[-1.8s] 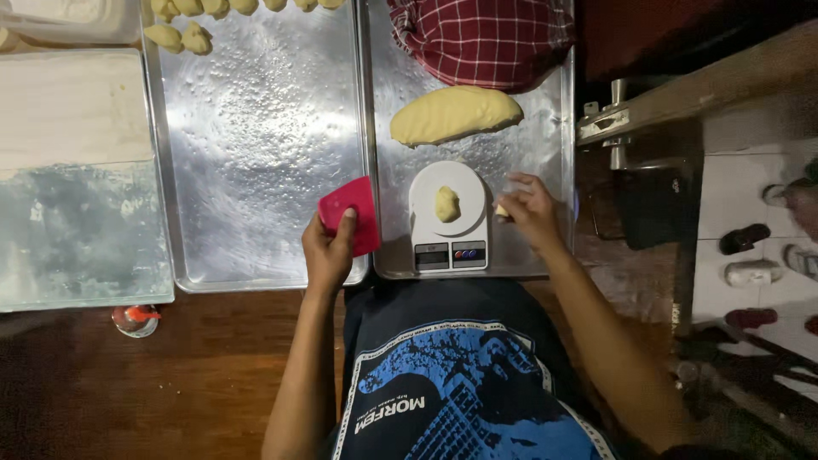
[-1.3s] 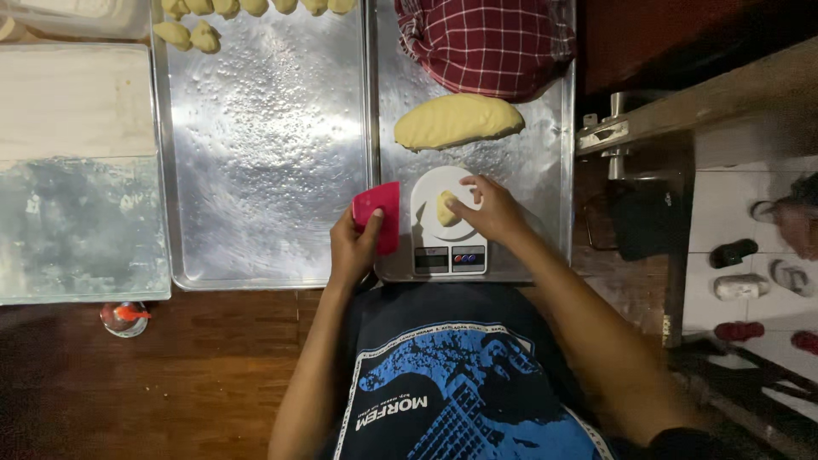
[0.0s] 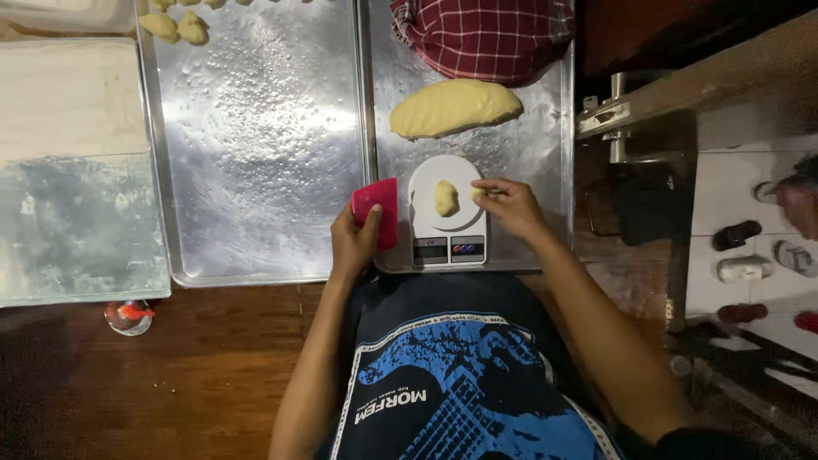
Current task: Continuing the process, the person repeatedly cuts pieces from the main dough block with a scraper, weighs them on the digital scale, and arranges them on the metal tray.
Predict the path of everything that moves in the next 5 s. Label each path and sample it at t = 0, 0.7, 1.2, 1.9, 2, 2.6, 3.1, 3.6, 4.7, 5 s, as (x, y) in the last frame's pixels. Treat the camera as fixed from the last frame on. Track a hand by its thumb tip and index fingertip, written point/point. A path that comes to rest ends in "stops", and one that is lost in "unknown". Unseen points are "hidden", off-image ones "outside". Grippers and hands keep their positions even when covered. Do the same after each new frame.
pink dough scraper: (376, 212) (504, 144) (528, 154) (335, 208) (342, 219) (340, 209) (336, 205) (314, 193) (267, 182) (269, 183)
yellow dough piece: (445, 198) (445, 198) (445, 198) (445, 198) (445, 198) (441, 199) (440, 188) (438, 188) (250, 40) (237, 40)
small dough scrap: (477, 194) hidden hidden (512, 159) stops
left hand: (378, 208)/(374, 211) (502, 150)/(497, 144) (520, 166)/(518, 156) (328, 206)/(320, 201) (336, 217)/(328, 214) (335, 207)/(330, 208) (331, 200)/(327, 203) (308, 186)/(308, 188) (262, 180)/(263, 176) (266, 180)/(267, 174)
right hand: (474, 200)/(474, 182) (518, 155)/(520, 153) (532, 160)/(526, 159) (439, 228)/(444, 183) (437, 233)/(443, 174) (445, 217)/(439, 200) (444, 185)/(444, 180) (440, 202)/(438, 177) (249, 44)/(280, 36) (239, 56)/(268, 34)

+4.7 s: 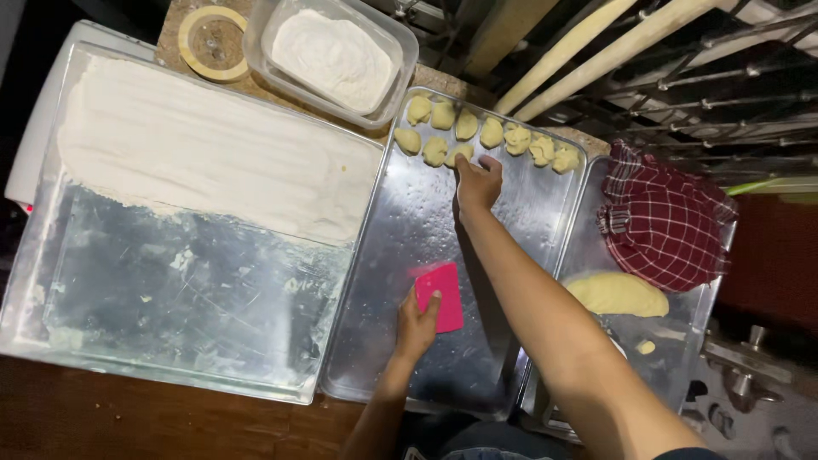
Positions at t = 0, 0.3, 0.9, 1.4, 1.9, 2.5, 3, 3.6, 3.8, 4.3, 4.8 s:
pink dough scraper: (438, 298) (438, 298) (435, 290) (563, 326) hidden hidden (664, 305) (639, 303) (665, 303) (611, 297) (621, 298)
long dough strip: hidden hidden hidden hidden hidden hidden (651, 318) (641, 330) (668, 356) (686, 354) (817, 402)
left hand: (435, 295)/(433, 289) (438, 296)/(435, 287) (432, 282)/(428, 286) (566, 328)/(559, 324) (683, 314)/(675, 311) (657, 312)/(654, 307) (657, 310)/(653, 305) (636, 304)/(631, 295) (663, 307)/(656, 297) (604, 302)/(604, 293) (632, 292)/(617, 295)
right hand: (455, 155)/(480, 157) (450, 169)/(478, 157) (623, 333)/(631, 316) (574, 364)/(577, 342) (638, 301)/(646, 296) (646, 323)/(648, 313) (658, 336)/(679, 317) (637, 344)/(632, 333) (676, 378)/(669, 370) (707, 377)/(699, 369) outside

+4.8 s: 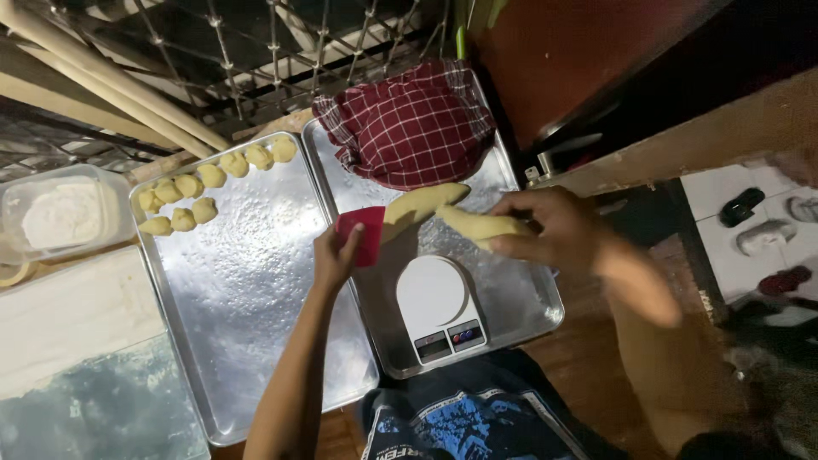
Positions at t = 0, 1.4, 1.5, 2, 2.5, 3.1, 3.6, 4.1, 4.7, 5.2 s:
pink dough scraper: (360, 235) (529, 264) (534, 268) (534, 274) (528, 283) (326, 313) (332, 320) (350, 305) (340, 312) (335, 314)
long dough strip: (486, 226) (494, 206) stops
yellow dough piece: hidden hidden hidden hidden hidden (428, 284) (420, 280) (410, 284) stops
left hand: (362, 226)/(361, 234) (522, 275)/(521, 262) (523, 276)/(524, 263) (516, 289)/(528, 266) (529, 291)/(516, 274) (317, 308)/(317, 313) (324, 314)/(325, 322) (346, 295)/(345, 304) (334, 302)/(335, 313) (328, 304)/(328, 314)
right hand: (494, 244)/(492, 229) (519, 300)/(540, 283) (520, 305)/(542, 290) (513, 295)/(529, 283) (535, 311)/(540, 275) (434, 298)/(423, 275) (429, 308)/(415, 280) (414, 289)/(405, 281) (412, 311)/(395, 284) (422, 334)/(391, 272)

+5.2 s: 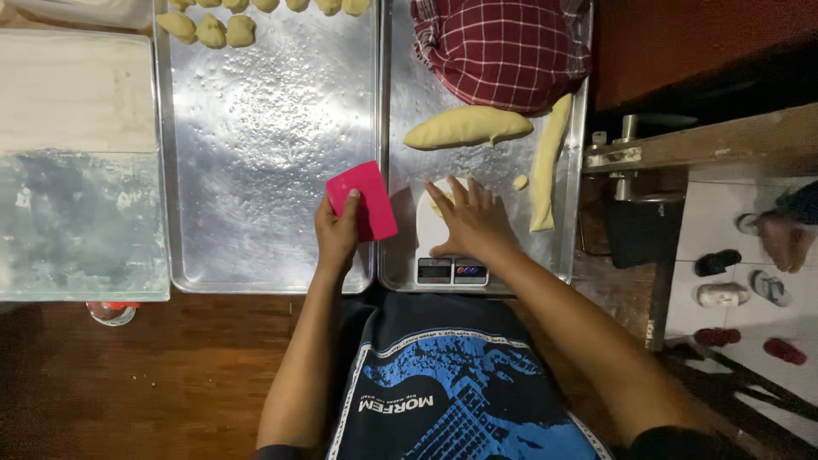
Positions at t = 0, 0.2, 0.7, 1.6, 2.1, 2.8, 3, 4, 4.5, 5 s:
pink dough scraper: (362, 202) (355, 205) (359, 193) (357, 197) (362, 199) (359, 202) (362, 201) (263, 208) (243, 204) (250, 205)
yellow dough piece: (441, 203) (441, 203) (441, 203) (441, 203) (441, 203) (446, 194) (448, 195) (277, 42) (275, 44) (283, 43)
left hand: (359, 188)/(354, 199) (351, 192)/(348, 204) (357, 180)/(352, 190) (354, 185)/(351, 195) (358, 186)/(354, 197) (356, 191)/(353, 203) (359, 187)/(356, 198) (255, 198)/(259, 204) (236, 197)/(241, 205) (240, 199)/(246, 202)
right hand: (435, 256)/(427, 184) (476, 186)/(492, 138) (516, 182)/(515, 182) (450, 231)/(454, 180) (460, 211)/(458, 187) (457, 191)/(454, 186) (459, 190)/(455, 185) (294, 49)/(283, 40) (284, 38)/(281, 33) (283, 50)/(299, 39)

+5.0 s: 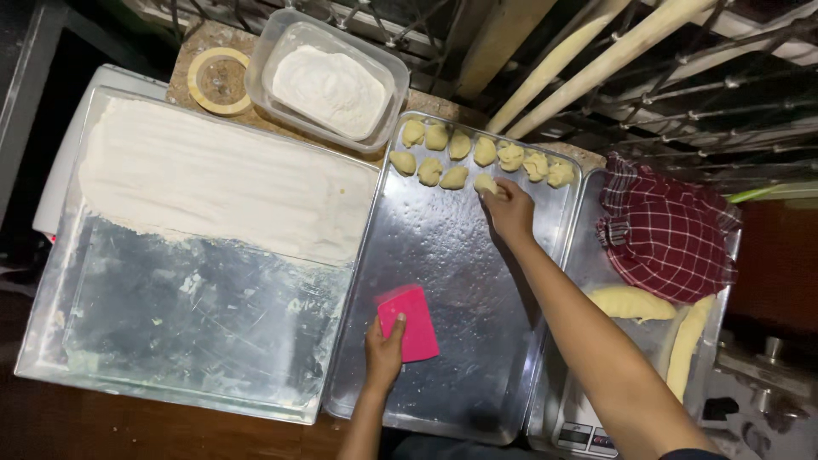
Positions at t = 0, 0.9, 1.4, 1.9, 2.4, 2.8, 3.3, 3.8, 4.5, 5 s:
pink dough scraper: (408, 323) (414, 323) (548, 323) (713, 396) (699, 400) (664, 404) (523, 385) (538, 376) (558, 372) (559, 375)
yellow dough piece: hidden hidden hidden hidden hidden (704, 436) (611, 393) (614, 387) (614, 387) (607, 392)
left hand: (401, 315)/(402, 317) (405, 314)/(406, 314) (556, 332)/(544, 320) (700, 393)/(695, 387) (694, 406)/(690, 393) (672, 407)/(654, 399) (529, 380)/(517, 376) (541, 370)/(530, 373) (564, 369)/(554, 370) (564, 371)/(554, 374)
right hand: (482, 190)/(492, 180) (492, 199)/(508, 184) (656, 390)/(679, 378) (660, 427)/(657, 380) (663, 408)/(700, 401) (692, 434)/(713, 425) (598, 392)/(607, 371) (617, 404)/(627, 377) (645, 389)/(650, 373) (601, 394)/(599, 386)

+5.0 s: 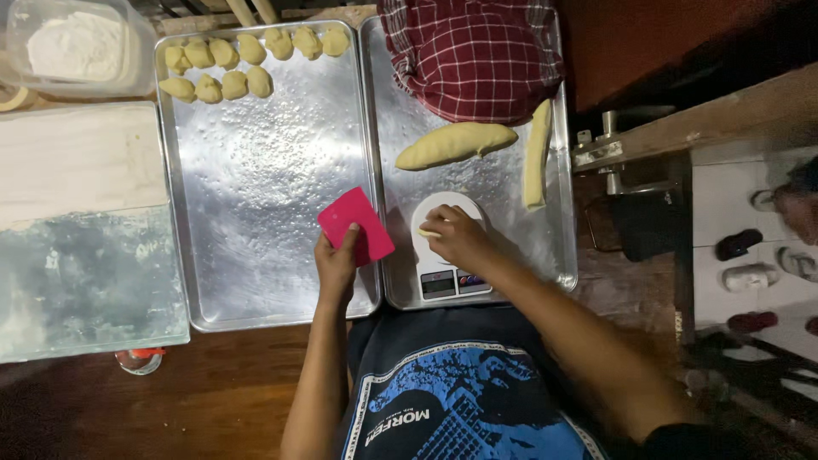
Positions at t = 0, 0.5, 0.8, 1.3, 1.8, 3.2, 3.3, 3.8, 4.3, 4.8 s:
pink dough scraper: (357, 226) (317, 241) (277, 259) (286, 224) (317, 214) (304, 223) (309, 223) (343, 212) (325, 229) (477, 163)
yellow dough piece: (431, 230) (446, 199) (390, 179) (514, 243) (503, 269) (439, 230) stops
left hand: (359, 221)/(352, 226) (318, 234)/(312, 241) (282, 252)/(275, 260) (292, 222)/(285, 228) (324, 211)/(316, 215) (312, 217)/(304, 224) (317, 217)/(309, 223) (349, 210)/(342, 213) (332, 223)/(326, 228) (472, 177)/(470, 165)
right hand: (430, 236)/(424, 229) (449, 215)/(451, 190) (392, 196)/(393, 170) (499, 246)/(506, 233) (483, 280)/(496, 266) (508, 218)/(520, 198) (520, 220)/(529, 203) (411, 250)/(437, 185) (437, 229)/(473, 173) (527, 208)/(547, 200)

